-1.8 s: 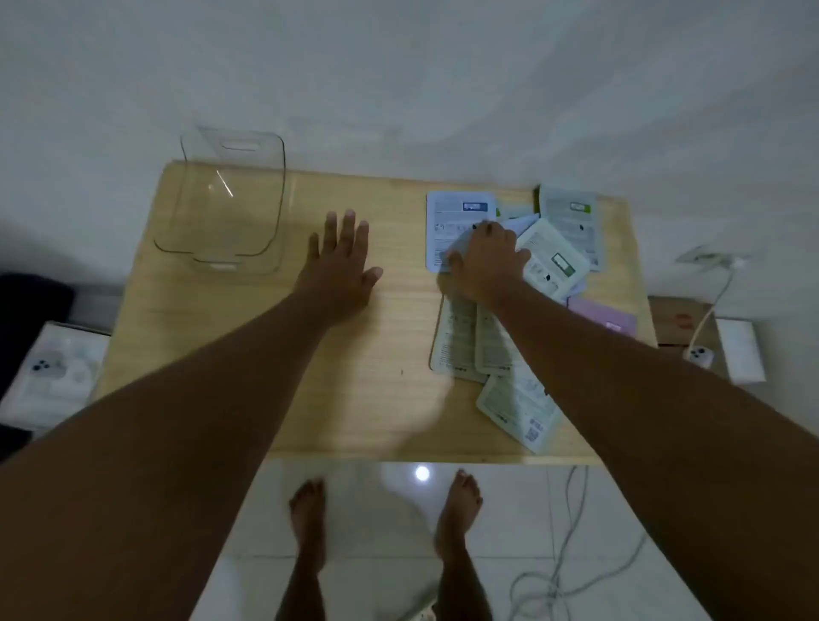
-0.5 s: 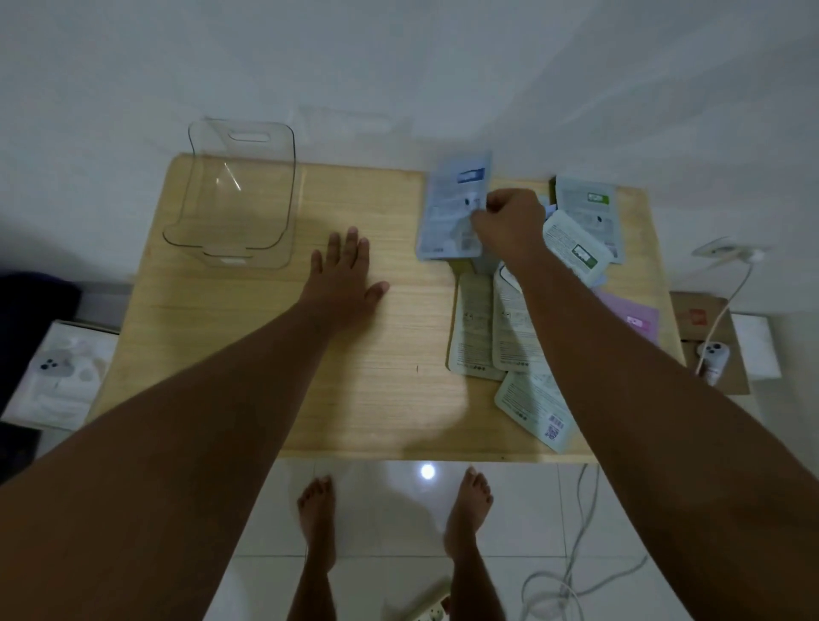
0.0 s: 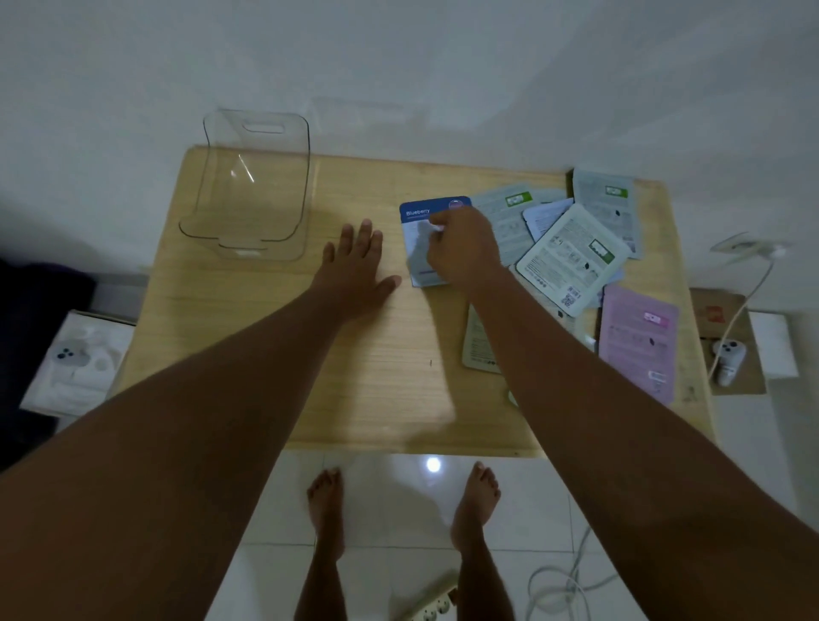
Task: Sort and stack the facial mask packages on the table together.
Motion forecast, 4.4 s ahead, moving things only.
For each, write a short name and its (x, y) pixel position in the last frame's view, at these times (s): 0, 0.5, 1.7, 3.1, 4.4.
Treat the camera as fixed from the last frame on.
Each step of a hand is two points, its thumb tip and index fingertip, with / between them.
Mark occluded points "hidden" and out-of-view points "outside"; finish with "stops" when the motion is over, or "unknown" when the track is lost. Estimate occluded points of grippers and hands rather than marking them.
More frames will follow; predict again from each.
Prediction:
green olive mask packet: (572, 259) (572, 259) (439, 199) (421, 248) hidden
green cucumber mask packet: (504, 218) (504, 218) (504, 218) (488, 221) (386, 210)
yellow honey mask packet: (562, 315) (562, 315) (562, 315) (562, 315) (515, 326)
left hand: (396, 277)/(375, 230) (398, 276)/(389, 236) (405, 284)/(400, 240) (401, 280)/(390, 238) (412, 278)/(398, 235)
right hand: (435, 232)/(429, 229) (477, 235)/(482, 218) (444, 230)/(436, 215) (475, 252)/(514, 239) (500, 291)/(498, 269)

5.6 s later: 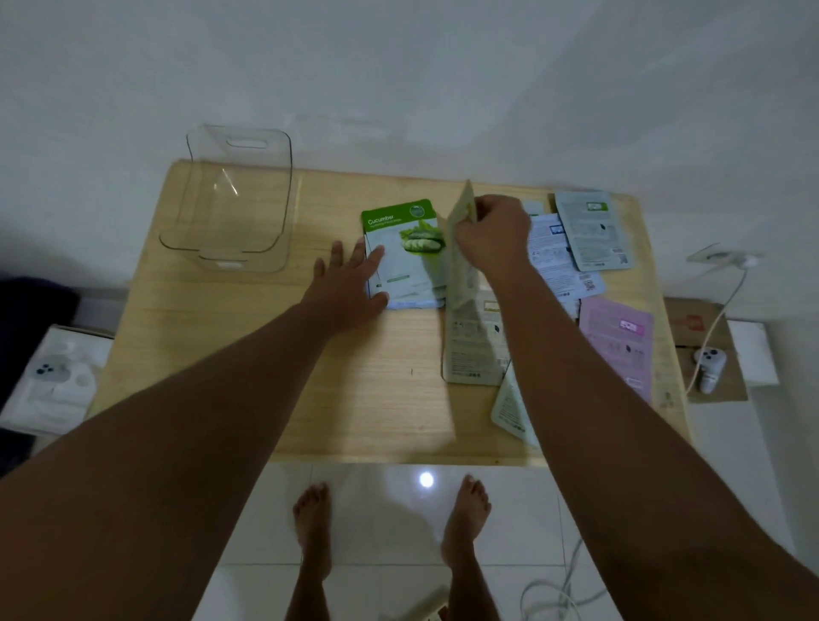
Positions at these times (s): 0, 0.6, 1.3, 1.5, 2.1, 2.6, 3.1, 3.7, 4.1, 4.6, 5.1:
yellow honey mask packet: (462, 250) (403, 248) (412, 250) (412, 250) (412, 250) hidden hidden hidden hidden hidden hidden
yellow honey mask packet: (476, 338) (476, 338) (467, 340) (472, 337) (473, 275) (415, 256) (407, 251) (414, 254) (414, 254) (414, 254) hidden
blueberry mask packet: (555, 259) (555, 259) (555, 259) (555, 259) (555, 259) (555, 259) (555, 259) (526, 236) (508, 236) (504, 193) (397, 255)
left hand: (386, 293)/(378, 242) (375, 288)/(370, 231) (373, 290)/(379, 243) (372, 293)/(379, 245) (371, 289)/(378, 244) (369, 290)/(377, 243) (383, 277)/(378, 237) (388, 282)/(377, 241) (388, 283)/(377, 242) (388, 285)/(378, 243) (390, 276)/(373, 232)
right hand: (463, 225)/(459, 214) (413, 267)/(412, 252) (452, 343)/(473, 291) (457, 314)/(482, 280) (483, 228)/(484, 227) (428, 235)/(425, 220) (419, 265)/(418, 272) (479, 270)/(504, 247) (491, 259)/(500, 256) (544, 187)/(541, 193) (428, 253)/(426, 232)

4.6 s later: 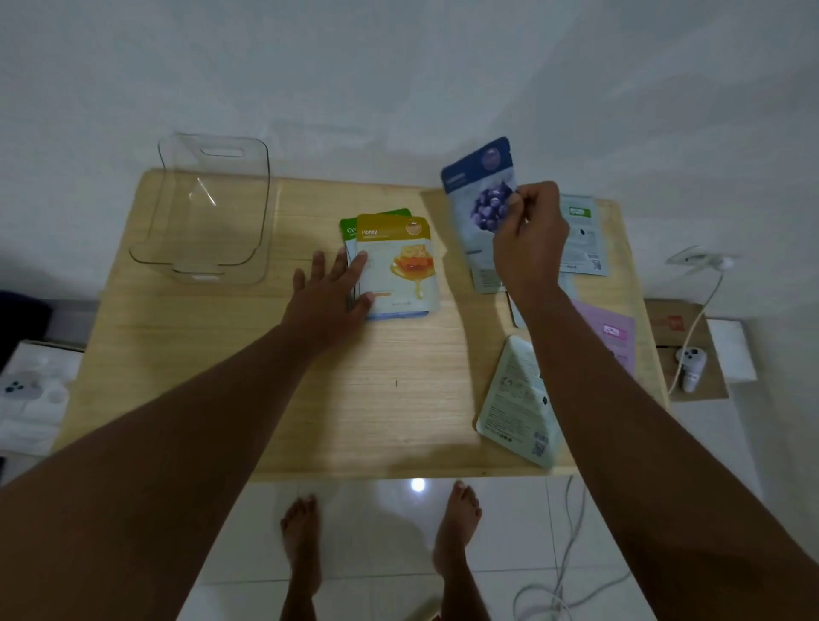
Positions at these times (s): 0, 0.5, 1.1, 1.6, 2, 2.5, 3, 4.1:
blueberry mask packet: (484, 202) (379, 265) (385, 264) (385, 264) (385, 264) hidden hidden hidden
green aloe vera mask packet: (486, 279) (486, 279) (494, 224) (473, 235) (436, 191) (373, 256) stops
green aloe vera mask packet: (540, 277) (540, 277) (540, 277) (540, 277) (540, 277) (540, 277) (540, 277) (422, 218)
left hand: (370, 294)/(360, 252) (372, 286)/(354, 242) (375, 290)/(359, 246) (375, 289)/(358, 247) (373, 283)/(359, 247) (372, 288)/(357, 243) (371, 285)/(361, 243) (370, 274)/(355, 228)
right hand: (524, 195)/(521, 201) (411, 262)/(408, 241) (449, 251)/(480, 237) (454, 246)/(463, 252) (472, 185)/(474, 197) (399, 265)/(398, 238) (439, 265)/(447, 232) (461, 184)/(459, 190)

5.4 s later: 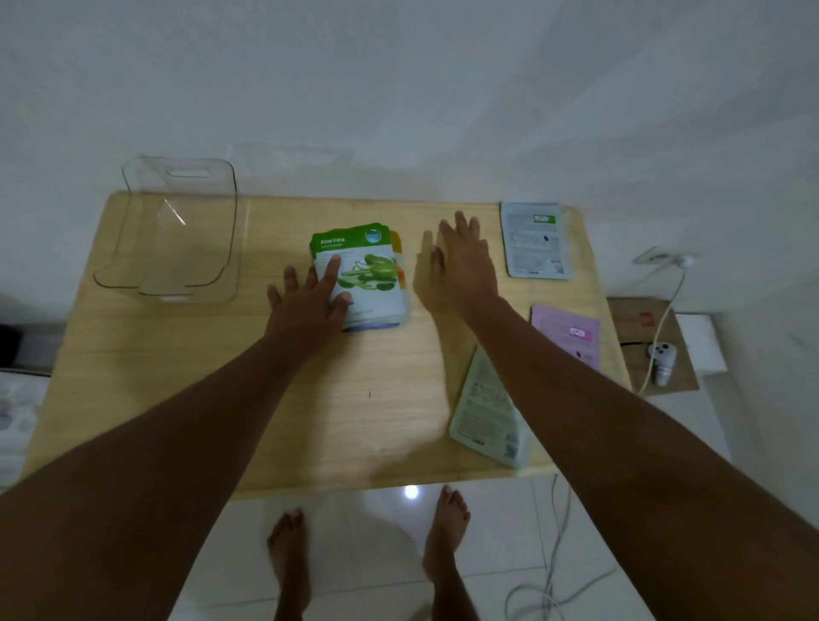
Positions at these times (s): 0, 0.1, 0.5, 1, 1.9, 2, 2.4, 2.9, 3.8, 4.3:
green cucumber mask packet: (535, 239) (535, 239) (522, 239) (475, 212) (360, 259) (359, 259) (364, 266) (370, 269) (370, 269) hidden
pink pomegranate mask packet: (569, 335) (569, 335) (569, 335) (569, 335) (569, 335) (569, 335) (569, 335) (585, 381) (504, 291) (362, 260)
right hand: (439, 251)/(445, 225) (473, 247)/(487, 221) (497, 256)/(508, 253) (491, 238)/(493, 242) (372, 289)/(377, 261) (371, 291)/(376, 263) (397, 288)/(406, 258) (516, 339)/(538, 322) (539, 255)/(533, 254) (398, 242)/(391, 231)

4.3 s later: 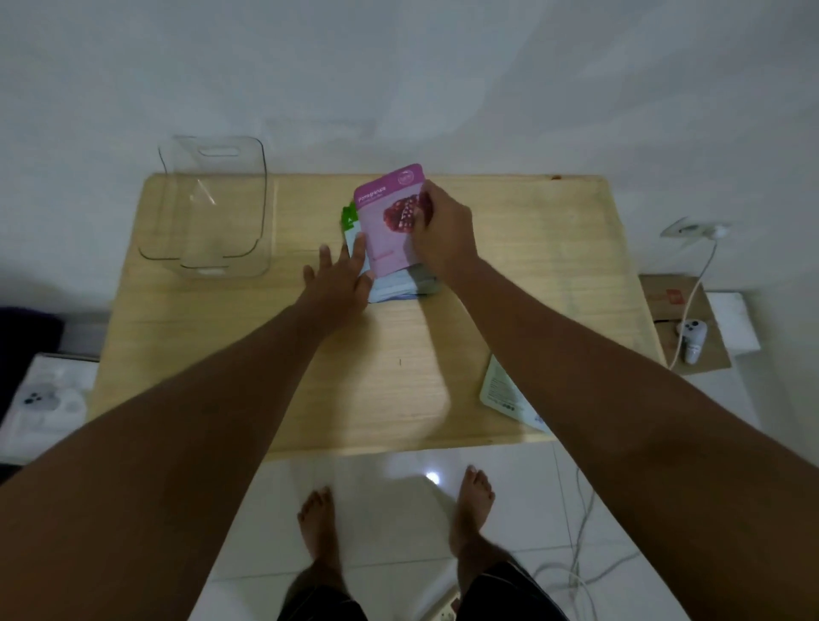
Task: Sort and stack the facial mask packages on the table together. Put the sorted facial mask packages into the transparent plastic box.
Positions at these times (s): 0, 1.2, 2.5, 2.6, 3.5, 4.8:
pink pomegranate mask packet: (392, 220) (371, 229) (371, 229) (371, 229) hidden hidden
green olive mask packet: (512, 392) (547, 371) (412, 220) (396, 221) (390, 221) (367, 170)
left hand: (370, 274)/(359, 235) (374, 270)/(358, 235) (372, 271)/(358, 233) (367, 270)/(351, 231) (366, 222)/(348, 244) (360, 186)/(365, 183)
right hand: (423, 210)/(416, 199) (476, 357)/(524, 324) (442, 205)/(423, 196) (427, 210)/(427, 190) (395, 220)/(430, 228) (376, 192)/(376, 190)

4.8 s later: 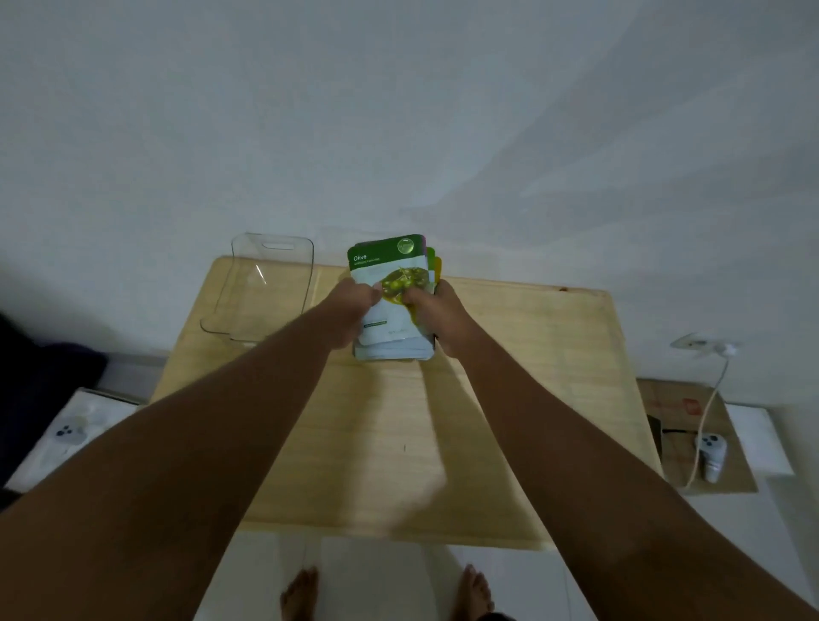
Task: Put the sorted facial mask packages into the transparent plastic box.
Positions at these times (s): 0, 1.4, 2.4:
green olive mask packet: (390, 291) (260, 248) (265, 254)
left hand: (385, 288)/(390, 285) (245, 247)/(234, 222) (255, 254)/(227, 230)
right hand: (398, 297)/(399, 291) (278, 260)/(295, 226) (283, 268)/(296, 257)

